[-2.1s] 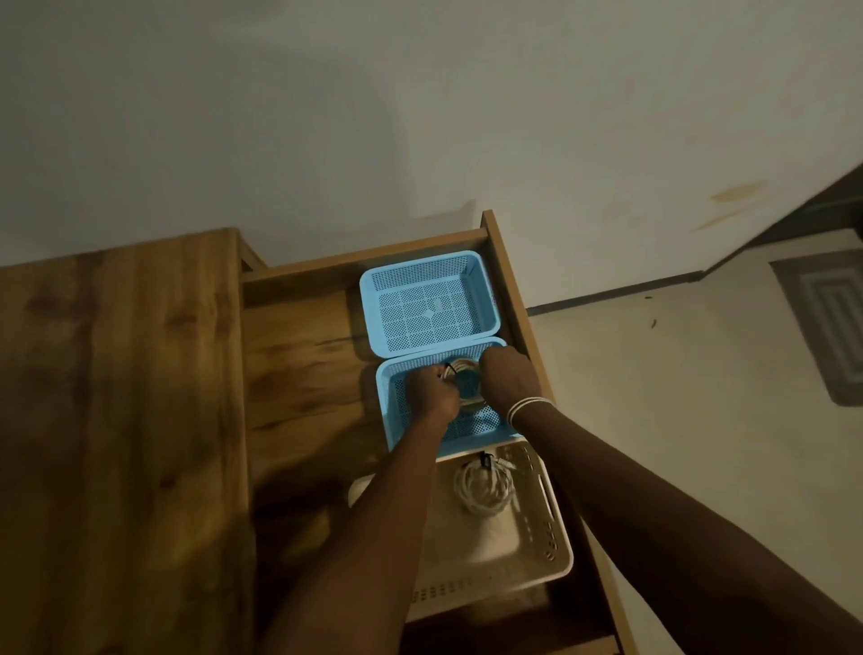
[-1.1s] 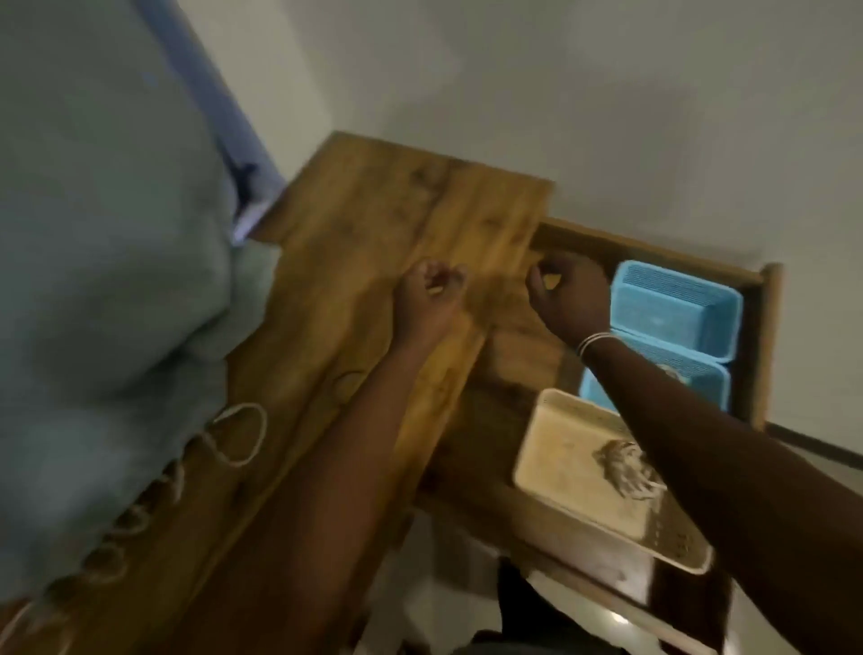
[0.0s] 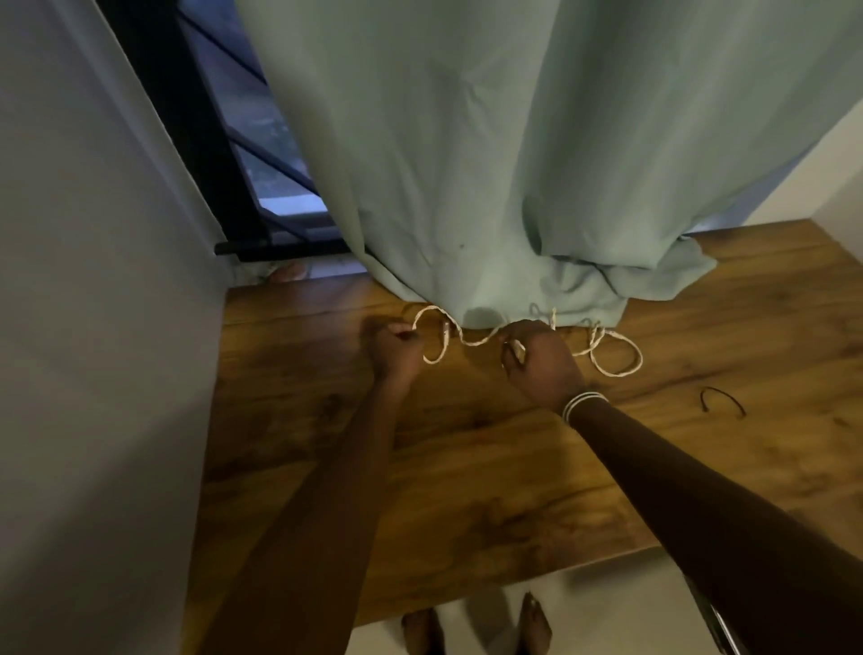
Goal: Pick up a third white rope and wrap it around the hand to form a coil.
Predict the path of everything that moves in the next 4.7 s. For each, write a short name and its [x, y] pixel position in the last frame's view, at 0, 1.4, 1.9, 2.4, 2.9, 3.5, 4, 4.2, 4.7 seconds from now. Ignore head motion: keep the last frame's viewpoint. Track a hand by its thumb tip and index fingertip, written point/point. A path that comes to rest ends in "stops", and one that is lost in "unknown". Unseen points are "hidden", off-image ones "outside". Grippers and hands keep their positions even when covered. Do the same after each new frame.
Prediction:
twisted white cord: [506, 331] [618, 97] [599, 122] [571, 187] [607, 114] [570, 121] [608, 35] [573, 42] [635, 37]
left hand: [418, 339]/[415, 334] outside [623, 16]/[615, 50] outside outside/[775, 35] outside/[661, 2] outside outside outside
right hand: [508, 350]/[501, 344] [695, 65]/[661, 124] [705, 83]/[716, 118] [637, 84]/[607, 124] outside [721, 82]/[725, 118] [658, 52]/[640, 125] [721, 157]/[736, 166] [768, 38]/[771, 24]

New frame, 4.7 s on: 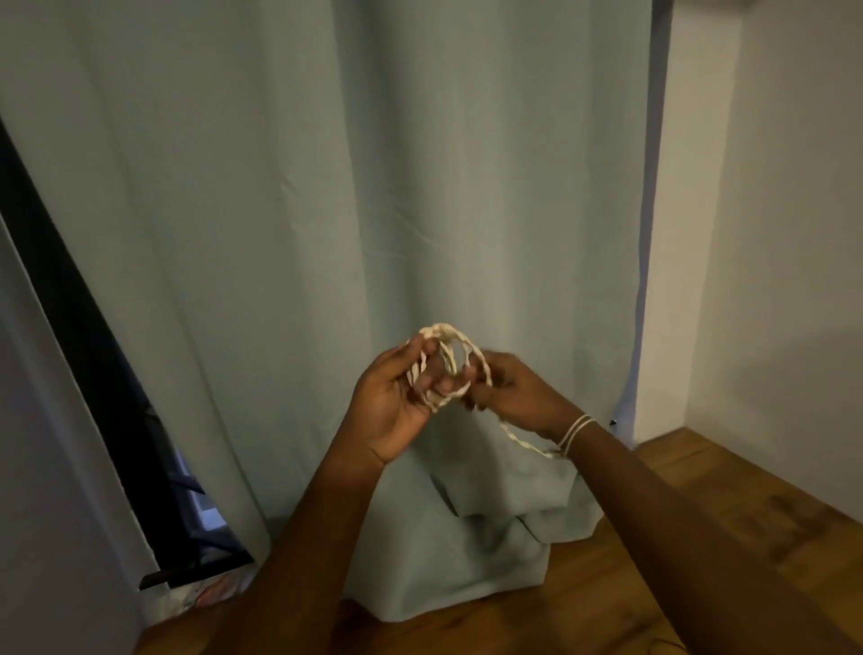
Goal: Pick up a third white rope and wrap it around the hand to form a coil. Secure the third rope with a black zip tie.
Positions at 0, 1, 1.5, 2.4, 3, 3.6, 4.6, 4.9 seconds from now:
twisted white cord: [448, 365] [429, 365] [392, 379] [377, 372] [426, 431] [572, 531] [607, 560] [596, 555]
black zip tie: [666, 642] [666, 642] [666, 642] hidden hidden hidden [666, 637] [690, 651]
left hand: [426, 340]/[444, 355] [412, 337]/[431, 346] [414, 379]/[411, 393] [381, 358]/[398, 348] [395, 389]/[411, 423] [561, 497]/[592, 534] [589, 522]/[589, 538] [577, 518]/[581, 537]
right hand: [468, 391]/[463, 387] [439, 366]/[435, 378] [452, 416]/[448, 423] [407, 412]/[401, 398] [468, 390]/[416, 411] [603, 505]/[587, 524] [687, 648]/[678, 644] outside

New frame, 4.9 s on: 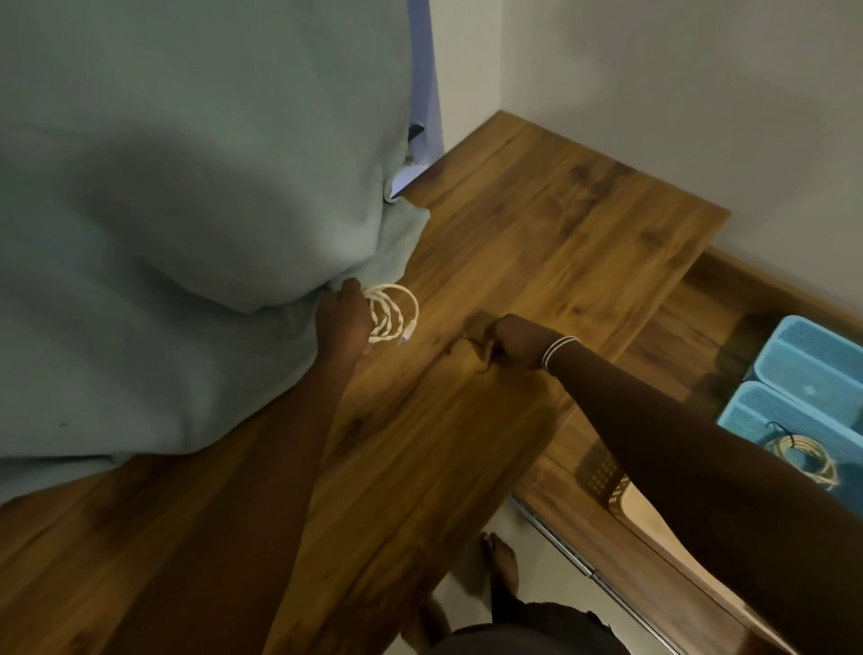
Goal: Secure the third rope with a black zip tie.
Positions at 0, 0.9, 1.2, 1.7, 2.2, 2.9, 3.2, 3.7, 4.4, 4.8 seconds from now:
twisted white cord: [386, 313] [283, 257] [232, 244] [216, 232] [208, 246] [154, 224] [155, 232] [121, 202] [113, 192] [113, 190]
black zip tie: [485, 354] hidden hidden hidden outside outside outside outside hidden hidden
left hand: [355, 283]/[369, 299] [240, 244]/[261, 246] [188, 227]/[224, 234] [170, 228]/[185, 223] [133, 201]/[154, 203] [114, 164]/[139, 172] [101, 158]/[125, 165] [109, 152]/[126, 149] [107, 147]/[124, 140] [105, 142]/[121, 134]
right hand: [495, 357]/[489, 361] [274, 266]/[306, 275] [209, 252]/[245, 257] [193, 246]/[207, 248] [183, 184]/[162, 164] [153, 167]/[148, 171] [155, 153]/[154, 154] [145, 145]/[149, 150] [145, 140]/[143, 130] [148, 136]/[143, 128]

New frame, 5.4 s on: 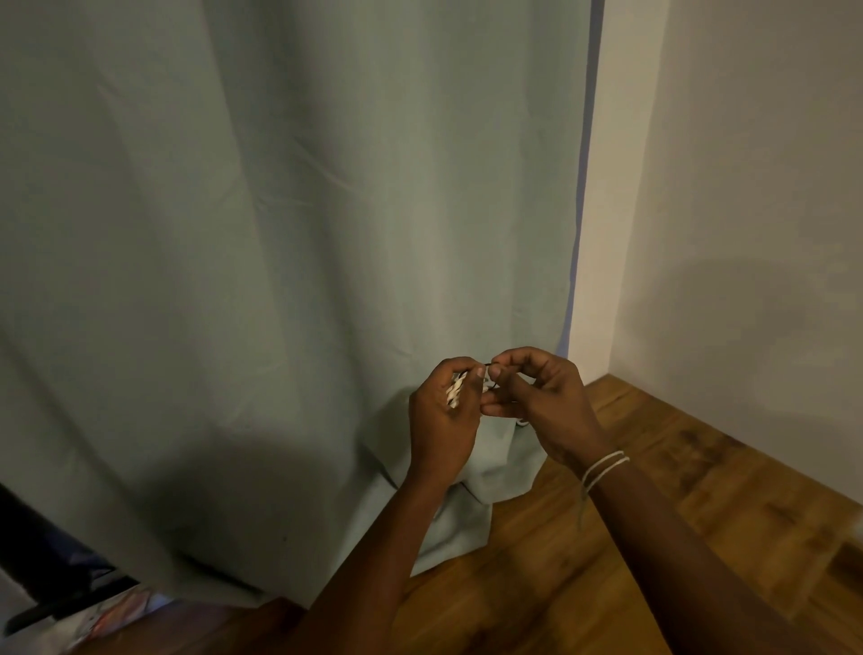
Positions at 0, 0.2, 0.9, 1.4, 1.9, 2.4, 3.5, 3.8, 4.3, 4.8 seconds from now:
twisted white cord: [464, 389] [463, 388] [460, 389] [459, 384] [459, 387] [479, 402] [480, 422] [479, 424] [462, 439] [460, 433]
black zip tie: [485, 366] [486, 365] [485, 362] [482, 360] [482, 363] [487, 385] [496, 374] [493, 387] [474, 416] [471, 410]
left hand: [477, 369]/[479, 366] [478, 368]/[481, 364] [475, 366]/[475, 363] [473, 362]/[474, 359] [475, 365]/[476, 361] [476, 363]/[485, 365] [483, 375]/[492, 374] [484, 385]/[492, 388] [476, 412]/[478, 409] [473, 418]/[462, 420]
right hand: [494, 371]/[489, 367] [493, 370]/[489, 364] [498, 365]/[487, 357] [498, 358]/[481, 358] [491, 364]/[481, 357] [494, 368]/[488, 362] [522, 345]/[516, 360] [528, 336]/[519, 352] [466, 395]/[491, 414] [469, 389]/[488, 421]

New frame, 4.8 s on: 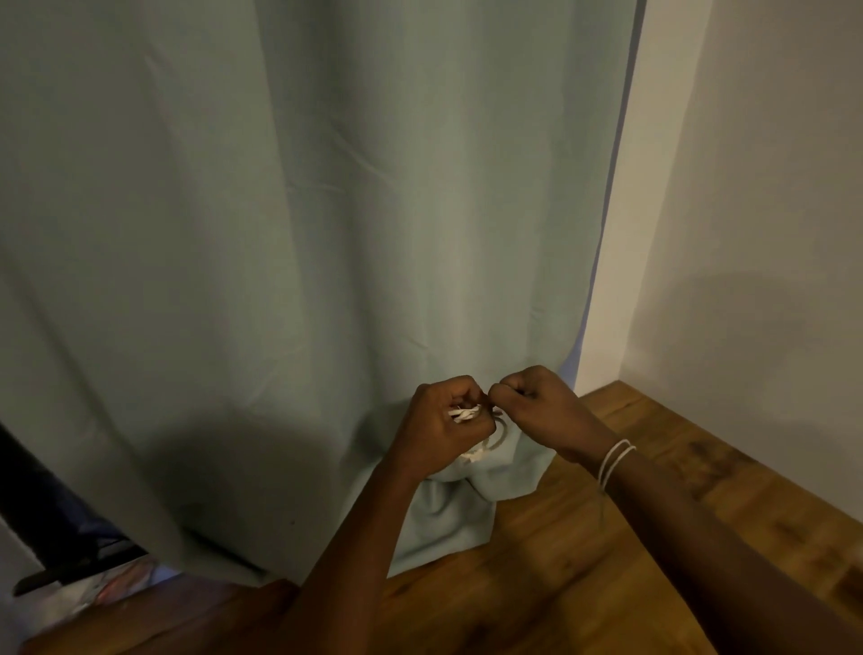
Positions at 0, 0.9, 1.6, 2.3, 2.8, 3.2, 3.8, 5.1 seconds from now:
twisted white cord: [477, 429] [464, 419] [474, 410] [503, 415] [499, 423] [493, 426] [501, 421] [610, 427]
black zip tie: [489, 406] [471, 392] [473, 382] [506, 380] [495, 391] [500, 392] [510, 391] [620, 405]
left hand: [491, 415]/[481, 416] [451, 388]/[460, 383] [476, 402]/[479, 372] [509, 396]/[510, 371] [507, 399]/[506, 378] [501, 405]/[495, 384] [515, 402]/[505, 379] [624, 417]/[614, 388]
right hand: [488, 385]/[506, 419] [489, 393]/[491, 418] [496, 376]/[497, 386] [514, 380]/[490, 388] [512, 376]/[502, 375] [510, 391]/[500, 386] [521, 392]/[509, 382] [630, 399]/[615, 383]

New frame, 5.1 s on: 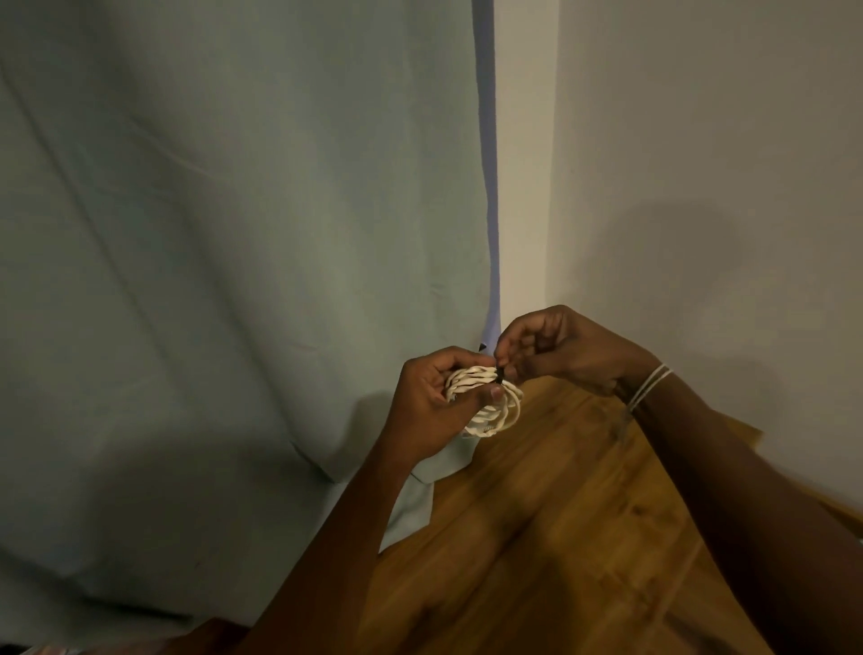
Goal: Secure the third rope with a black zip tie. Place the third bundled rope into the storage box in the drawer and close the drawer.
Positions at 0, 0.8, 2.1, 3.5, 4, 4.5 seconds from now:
twisted white cord: [485, 401] [559, 386] outside outside stops
black zip tie: [499, 374] [543, 352] outside outside stops
wooden drawer: [775, 574] [775, 574] [775, 574] [775, 574] outside [790, 644]
left hand: [499, 388]/[489, 360] [541, 351]/[552, 349] outside [834, 543]/[836, 529] [658, 555]/[653, 532] [657, 566]/[658, 538]
right hand: [507, 367]/[492, 353] [564, 359]/[557, 337] outside outside outside outside

